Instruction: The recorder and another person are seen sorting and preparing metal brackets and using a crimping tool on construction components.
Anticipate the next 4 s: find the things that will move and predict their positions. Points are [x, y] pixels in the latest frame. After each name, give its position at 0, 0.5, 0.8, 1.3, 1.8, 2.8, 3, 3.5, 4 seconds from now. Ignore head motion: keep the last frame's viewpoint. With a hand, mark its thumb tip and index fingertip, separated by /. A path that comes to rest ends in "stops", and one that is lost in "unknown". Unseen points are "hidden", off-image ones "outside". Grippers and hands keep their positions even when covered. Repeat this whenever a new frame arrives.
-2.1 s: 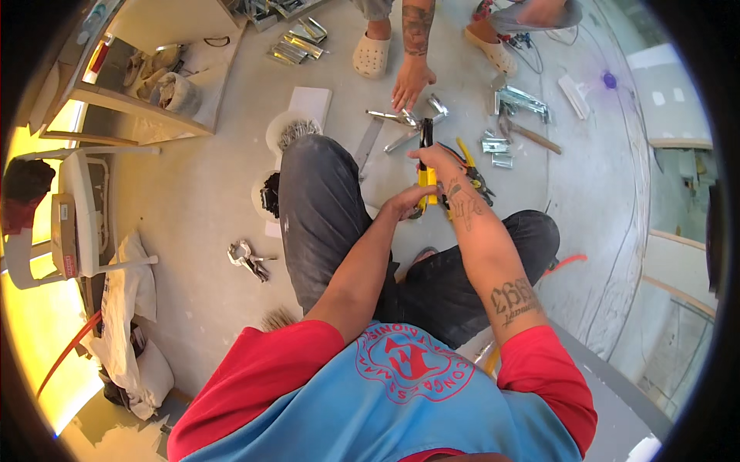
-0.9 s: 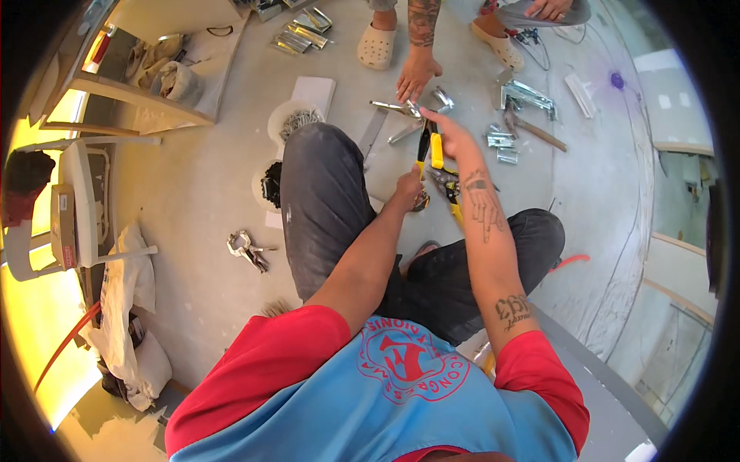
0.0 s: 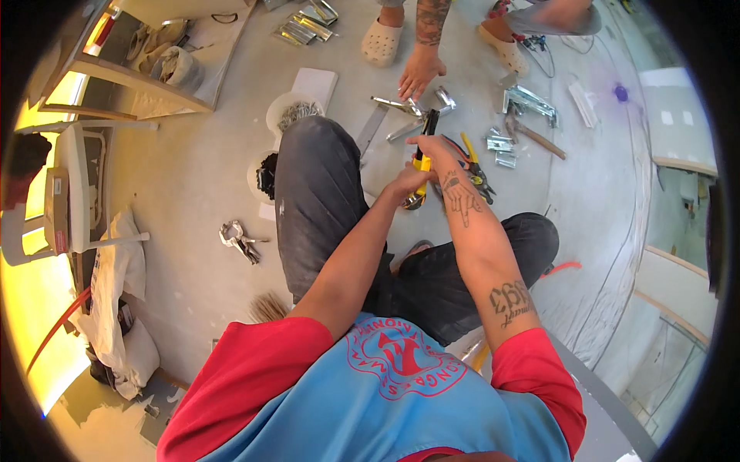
yellow and black hand rivet gun: [424, 144] [422, 143] [450, 146] [563, 179] [543, 187] [483, 185] [479, 186] [443, 189] [436, 191]
left hand: [438, 175]/[430, 171] [434, 174]/[420, 175] [446, 180]/[432, 171] [441, 97]/[430, 74] [431, 100]/[435, 79] [461, 196]/[444, 186] [451, 209]/[440, 186] [440, 232]/[435, 214] [432, 235]/[431, 214]
right hand: [407, 137]/[415, 145] [411, 139]/[419, 154] [430, 136]/[438, 151] [561, 151]/[560, 169] [546, 167]/[537, 176] [484, 179]/[484, 184] [479, 181]/[479, 187] [443, 194]/[449, 192] [436, 202]/[442, 203]

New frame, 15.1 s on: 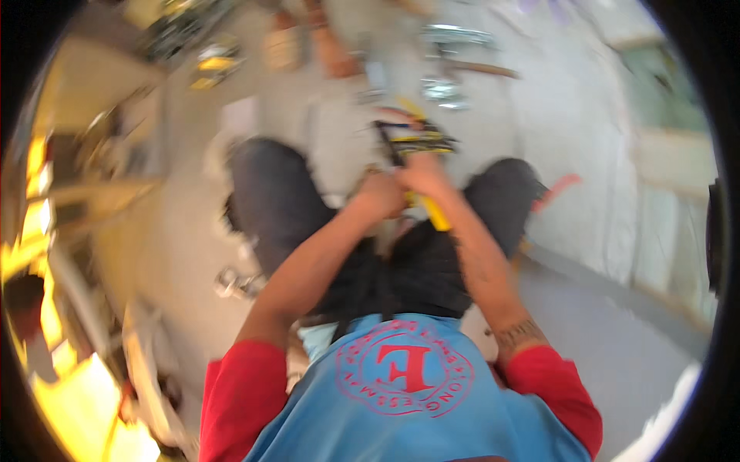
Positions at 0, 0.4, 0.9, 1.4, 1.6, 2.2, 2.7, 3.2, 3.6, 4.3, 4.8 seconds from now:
yellow and black hand rivet gun: [405, 164] [398, 130] [372, 159] [389, 127] [392, 134] [406, 132] [414, 131] [407, 134] [403, 137] [412, 141] [453, 127]
silver blind rivet: hidden hidden hidden hidden hidden [381, 77] hidden hidden hidden [417, 101] [502, 103]
left hand: [401, 204]/[394, 192] [311, 107]/[293, 97] [231, 158]/[229, 161] [230, 150]/[230, 154] [214, 152]/[213, 154] [371, 79]/[370, 73] [392, 79]/[390, 75] [388, 77]/[387, 82] [395, 89]/[388, 92] [420, 96]/[412, 101] [421, 125]/[392, 105]
right hand: [394, 169]/[411, 173] [391, 140]/[396, 136] [382, 166]/[387, 159] [386, 138]/[397, 142] [393, 132]/[404, 143] [421, 126]/[409, 135] [433, 119]/[415, 136] [422, 122]/[408, 139] [410, 128]/[406, 137] [423, 127]/[409, 135] [484, 127]/[459, 124]

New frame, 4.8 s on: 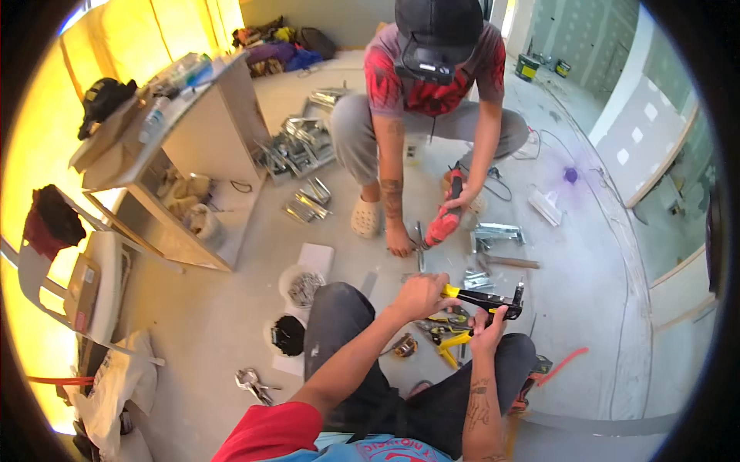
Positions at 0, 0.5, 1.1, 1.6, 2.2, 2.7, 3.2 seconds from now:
yellow and black hand rivet gun: [482, 304] [483, 300] [459, 265] [436, 271] [431, 267] [431, 260] [428, 260]
silver blind rivet: [520, 285] [517, 257] hidden hidden hidden hidden hidden
left hand: [459, 300]/[442, 282] [464, 298]/[442, 292] [465, 295]/[440, 253] [450, 295]/[415, 274] [445, 287]/[411, 272] [443, 266]/[428, 265] [438, 274]/[435, 275]
right hand: [505, 304]/[487, 302] [489, 298]/[478, 278] [461, 235]/[454, 244] [426, 255]/[427, 261] [421, 249]/[422, 259] [415, 243]/[423, 254] [412, 250]/[419, 262]

